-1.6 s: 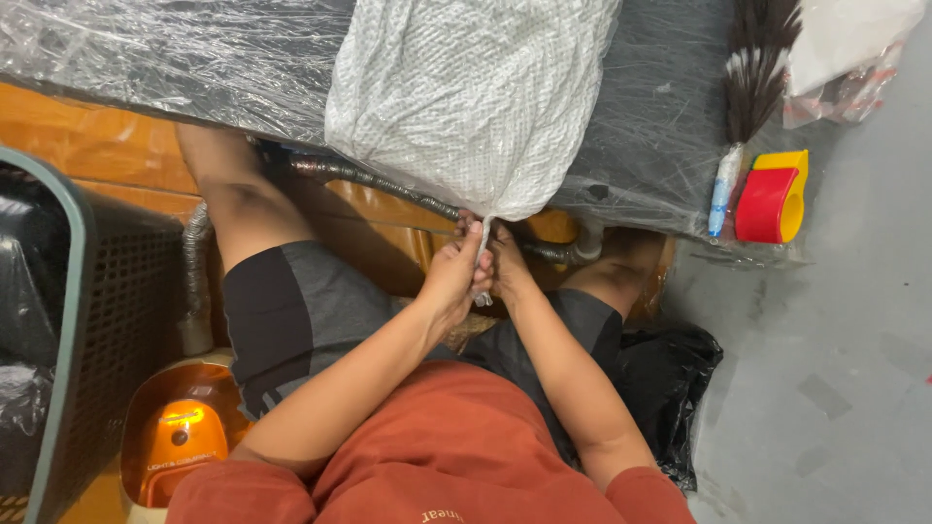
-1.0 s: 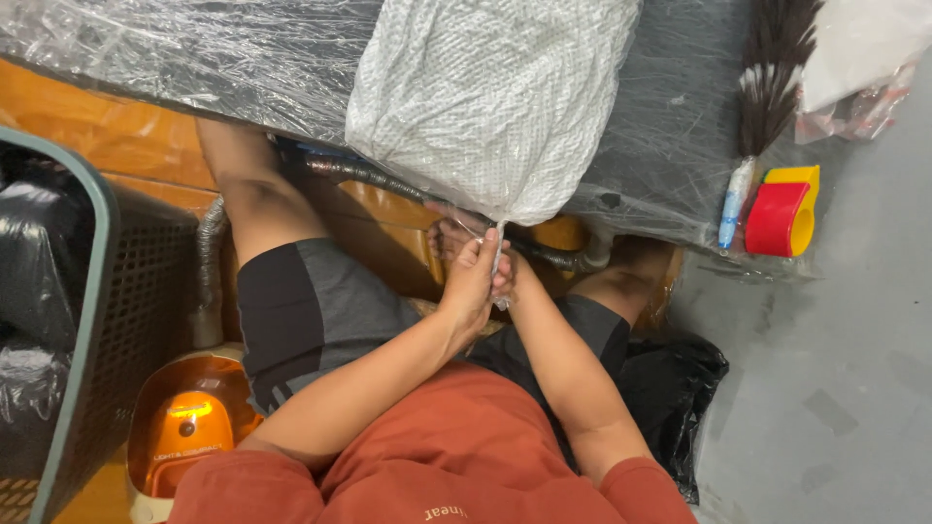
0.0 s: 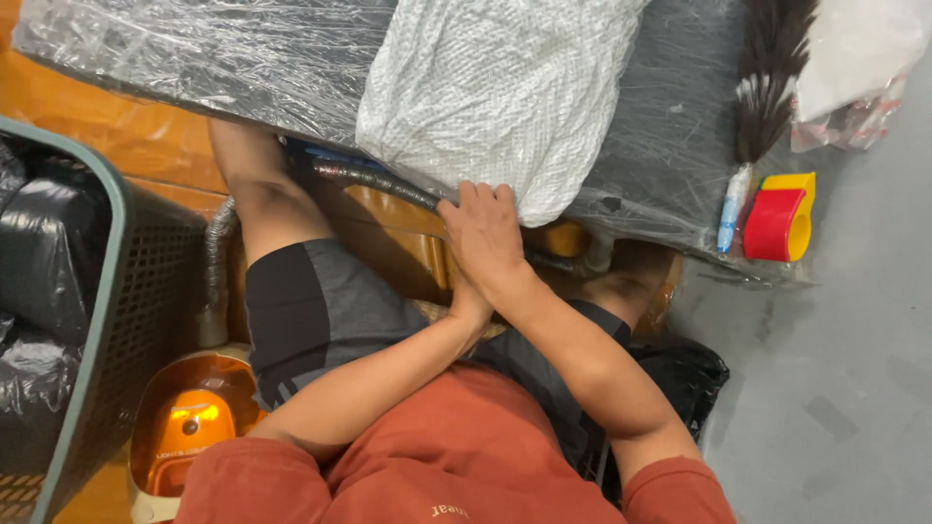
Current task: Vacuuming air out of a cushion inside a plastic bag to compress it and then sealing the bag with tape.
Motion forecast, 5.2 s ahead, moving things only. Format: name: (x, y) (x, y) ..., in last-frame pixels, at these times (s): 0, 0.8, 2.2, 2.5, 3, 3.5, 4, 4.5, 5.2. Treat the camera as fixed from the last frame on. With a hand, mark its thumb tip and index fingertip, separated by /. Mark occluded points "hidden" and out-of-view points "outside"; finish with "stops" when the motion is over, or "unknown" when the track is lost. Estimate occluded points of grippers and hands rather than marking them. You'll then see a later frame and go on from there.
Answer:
white cushion in clear plastic bag: (498, 87) (501, 89) (508, 107) (508, 108) stops
left hand: (496, 239)/(498, 246) (513, 256)/(514, 250) (529, 267)/(518, 262) (526, 266)/(522, 260) (527, 267)/(518, 254) (527, 266)/(520, 256) (528, 266)/(520, 257) (528, 266)/(519, 256) (528, 264)/(525, 261)
right hand: (448, 219)/(454, 216) (540, 250)/(543, 227) (555, 268)/(564, 246) (561, 269)/(572, 247) (563, 266)/(566, 256) (551, 261)/(557, 253) (548, 269)/(540, 266) (557, 265)/(555, 253) (557, 260)/(553, 276)

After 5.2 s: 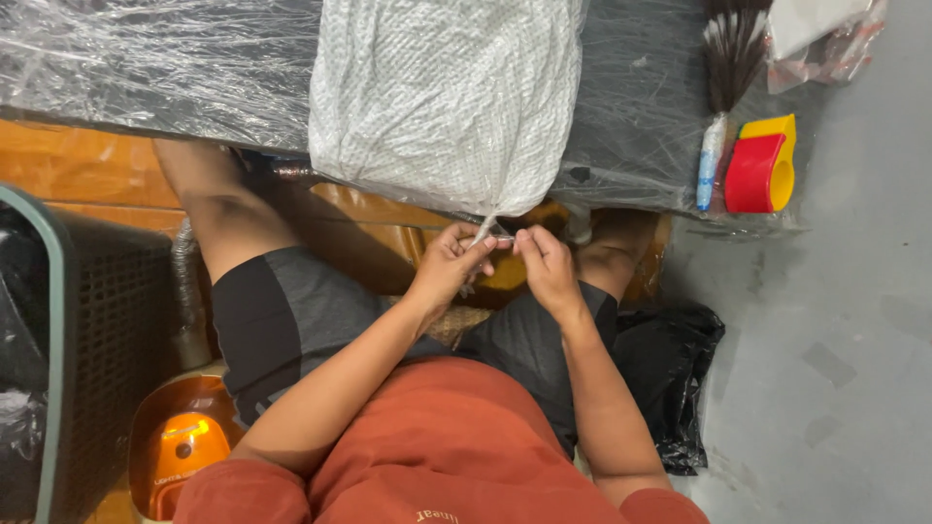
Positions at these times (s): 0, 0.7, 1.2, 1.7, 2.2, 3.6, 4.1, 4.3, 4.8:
left hand: (488, 239)/(486, 237) (499, 239)/(497, 237) (498, 236)/(495, 242) (498, 239)/(489, 247) (494, 234)/(495, 238) (471, 243)/(475, 243) (471, 241)/(467, 229) (473, 245)/(465, 222) (467, 244)/(473, 226)
right hand: (520, 231)/(519, 248) (508, 221)/(515, 260) (509, 241)/(510, 239) (511, 218)/(506, 247) (512, 220)/(501, 256) (476, 240)/(477, 230) (472, 231)/(480, 244) (473, 231)/(474, 241) (487, 238)/(490, 211)

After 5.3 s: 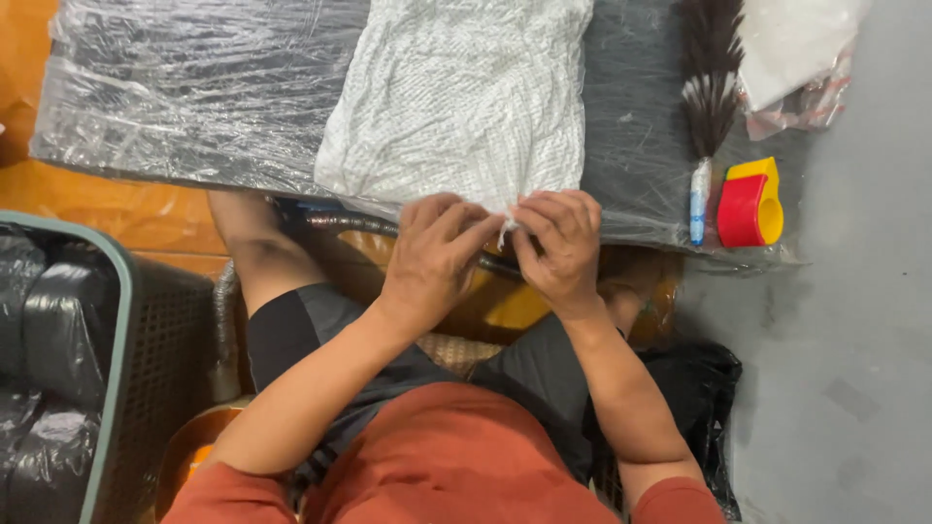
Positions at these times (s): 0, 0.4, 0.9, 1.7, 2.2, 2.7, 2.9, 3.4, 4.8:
white cushion in clear plastic bag: (463, 96) (504, 93) (518, 94) (516, 93) (511, 93) (506, 92) (499, 94) (490, 80) (482, 80)
left hand: (488, 229)/(505, 219) (545, 231)/(536, 200) (499, 215)/(526, 173) (510, 206)/(524, 170) (504, 195)/(542, 157) (513, 215)/(535, 164) (503, 216)/(506, 177) (510, 208)/(507, 129) (474, 200)/(471, 146)
right hand: (511, 221)/(509, 209) (569, 213)/(582, 203) (577, 224)/(596, 204) (574, 221)/(594, 200) (574, 216)/(590, 200) (529, 228)/(583, 178) (503, 221)/(556, 164) (505, 197)/(521, 153) (489, 205)/(502, 131)

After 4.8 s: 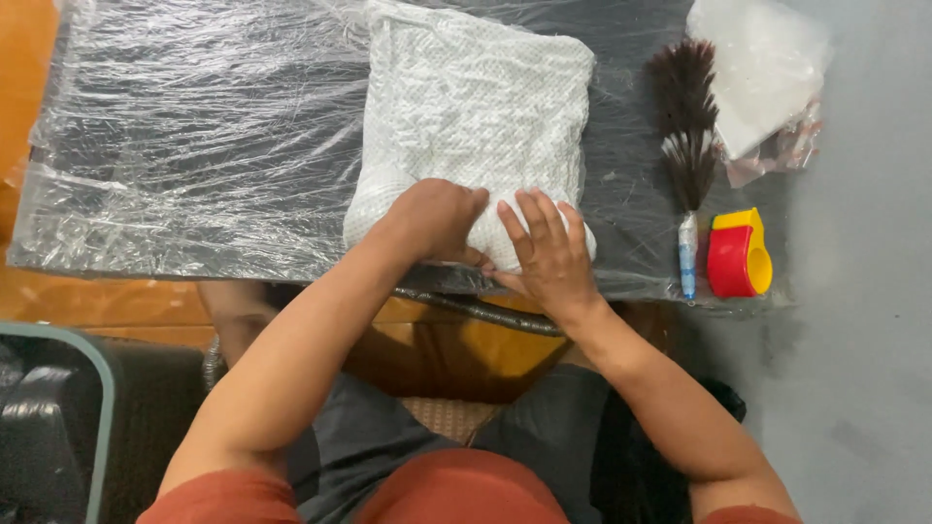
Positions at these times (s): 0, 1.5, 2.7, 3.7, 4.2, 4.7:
white cushion in clear plastic bag: (473, 148) (485, 176) (485, 150) (484, 200) (493, 229) (494, 212)
left hand: (475, 262)/(466, 209) (469, 271)/(461, 196) (506, 220)/(482, 125) (491, 283)/(491, 187) (507, 290)/(487, 204) (510, 219)/(479, 174)
right hand: (489, 265)/(499, 201) (527, 270)/(521, 199) (542, 196)/(518, 172) (522, 295)/(549, 184) (509, 275)/(518, 176) (502, 179)/(512, 169)

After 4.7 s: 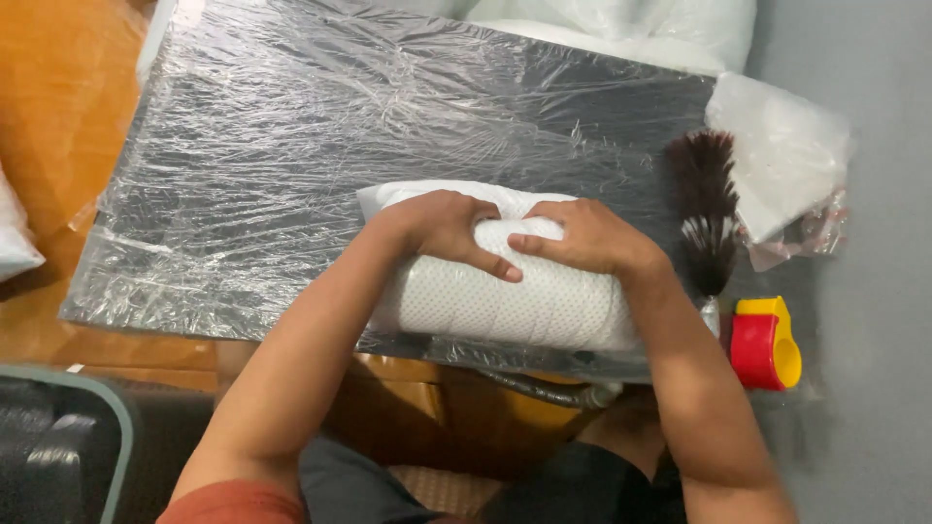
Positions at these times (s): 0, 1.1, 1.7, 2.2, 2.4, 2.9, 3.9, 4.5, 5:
white cushion in clear plastic bag: (502, 269) (498, 244) (494, 240) (487, 277) (490, 300) (492, 307) (490, 330) (487, 336) (494, 331)
left hand: (516, 278)/(490, 233) (528, 207)/(497, 146) (512, 184)/(470, 164) (499, 305)/(472, 231) (492, 275)/(462, 249) (486, 282)/(482, 237) (517, 341)/(484, 272) (479, 393)/(481, 279) (482, 399)/(484, 285)
right hand: (509, 240)/(522, 229) (518, 180)/(518, 182) (515, 170)/(514, 164) (505, 291)/(527, 210) (493, 352)/(520, 251) (493, 376)/(537, 260) (493, 370)/(521, 283) (505, 366)/(522, 290) (509, 316)/(513, 259)

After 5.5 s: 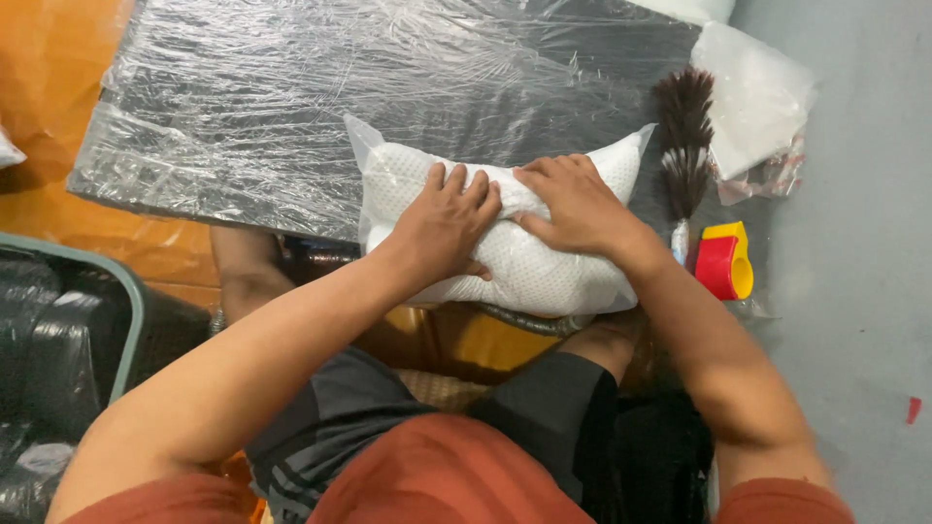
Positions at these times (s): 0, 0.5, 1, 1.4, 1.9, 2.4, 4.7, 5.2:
white cushion in clear plastic bag: (499, 233) (503, 218) (523, 175) (522, 181) (521, 181) (521, 190) hidden hidden
left hand: (482, 278)/(492, 187) (481, 260)/(503, 169) (502, 230)/(537, 149) (499, 232)/(535, 149) (499, 231)/(533, 150) (500, 240)/(540, 149) unknown
right hand: (513, 221)/(516, 180) (515, 265)/(521, 162) (530, 234)/(540, 132) (542, 179)/(539, 133) (539, 178)/(545, 138) (524, 238)/(549, 151) outside outside

